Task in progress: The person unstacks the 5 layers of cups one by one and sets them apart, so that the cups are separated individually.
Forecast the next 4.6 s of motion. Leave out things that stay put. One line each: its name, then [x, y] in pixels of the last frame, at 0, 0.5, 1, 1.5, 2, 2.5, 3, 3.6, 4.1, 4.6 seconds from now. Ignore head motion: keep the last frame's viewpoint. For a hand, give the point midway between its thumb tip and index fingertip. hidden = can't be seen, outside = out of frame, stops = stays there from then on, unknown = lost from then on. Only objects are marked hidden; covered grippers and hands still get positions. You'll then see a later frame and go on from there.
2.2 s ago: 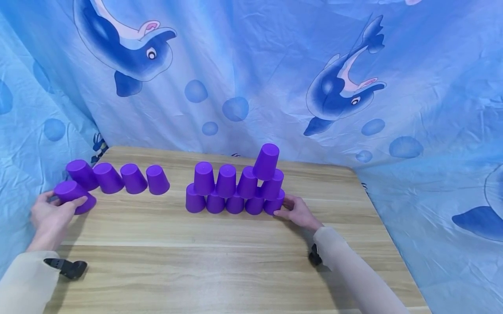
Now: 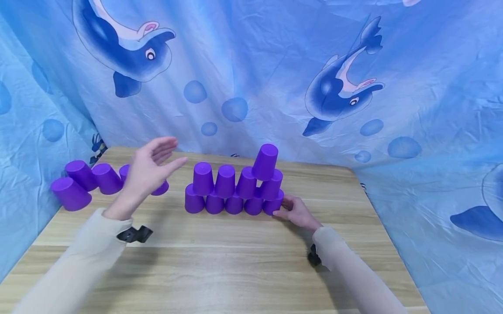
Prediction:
purple plastic cup: [265, 162] [265, 162] [266, 160] [266, 160] [266, 160] [263, 156] [232, 148] [176, 155] [147, 172] [125, 192]
left hand: [174, 149] [240, 159] [263, 158] [266, 159] [263, 158] [261, 153] [228, 146] [169, 153] [139, 172] [115, 190]

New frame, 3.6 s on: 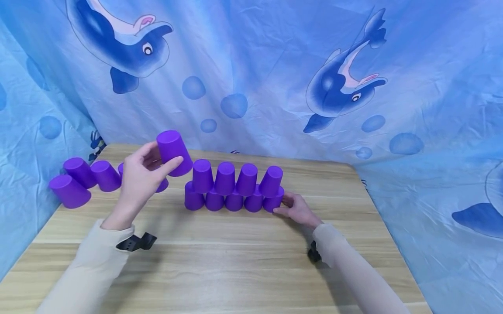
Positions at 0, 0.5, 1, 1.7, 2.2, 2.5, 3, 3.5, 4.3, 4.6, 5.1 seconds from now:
purple plastic cup: [174, 153] [144, 170] [124, 190] [110, 196] [105, 194] [101, 192] [97, 193] [91, 194] stops
left hand: [168, 151] [137, 170] [113, 189] [99, 196] [94, 195] [91, 193] unknown

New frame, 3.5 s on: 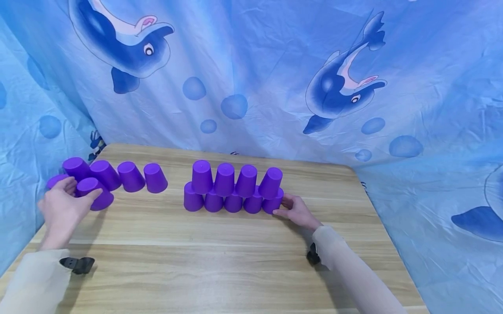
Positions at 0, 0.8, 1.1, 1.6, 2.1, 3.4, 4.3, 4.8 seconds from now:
purple plastic cup: [202, 176] [202, 176] [202, 176] [202, 175] [202, 175] [159, 179] [131, 196] [122, 196]
left hand: [78, 183] [166, 174] [186, 174] [198, 172] [198, 172] [152, 175] [121, 190] [111, 191]

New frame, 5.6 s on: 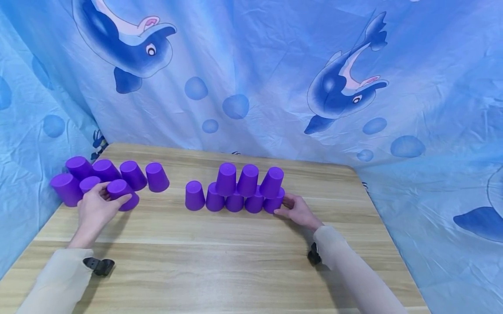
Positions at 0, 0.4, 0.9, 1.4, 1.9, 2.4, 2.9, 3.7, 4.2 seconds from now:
purple plastic cup: [226, 179] [226, 179] [226, 179] [226, 179] [226, 179] [226, 179] [226, 179] [223, 178] [206, 175]
left hand: [113, 190] [114, 189] [115, 188] [114, 175] [136, 167] [187, 173] [217, 174] [219, 174] [200, 172]

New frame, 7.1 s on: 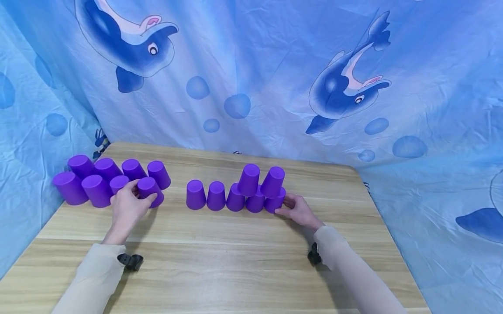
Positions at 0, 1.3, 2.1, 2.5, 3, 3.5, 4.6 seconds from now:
purple plastic cup: [249, 180] [249, 180] [251, 178] [249, 179] [226, 180] [203, 181] [146, 192]
left hand: [140, 189] [219, 178] [249, 176] [247, 175] [222, 176] [197, 176] [134, 189]

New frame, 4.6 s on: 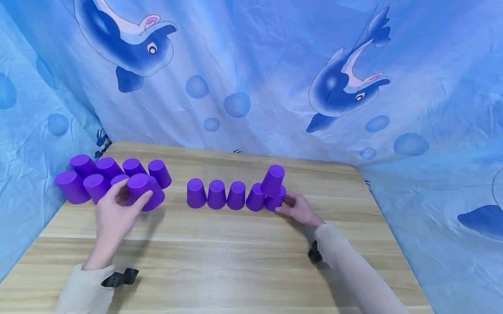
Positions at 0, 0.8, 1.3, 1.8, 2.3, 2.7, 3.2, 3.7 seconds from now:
purple plastic cup: [145, 191] [86, 207] [65, 212] [65, 208] stops
left hand: [135, 188] [72, 203] [50, 209] [49, 207] [53, 210] [34, 211] [112, 198] [193, 188]

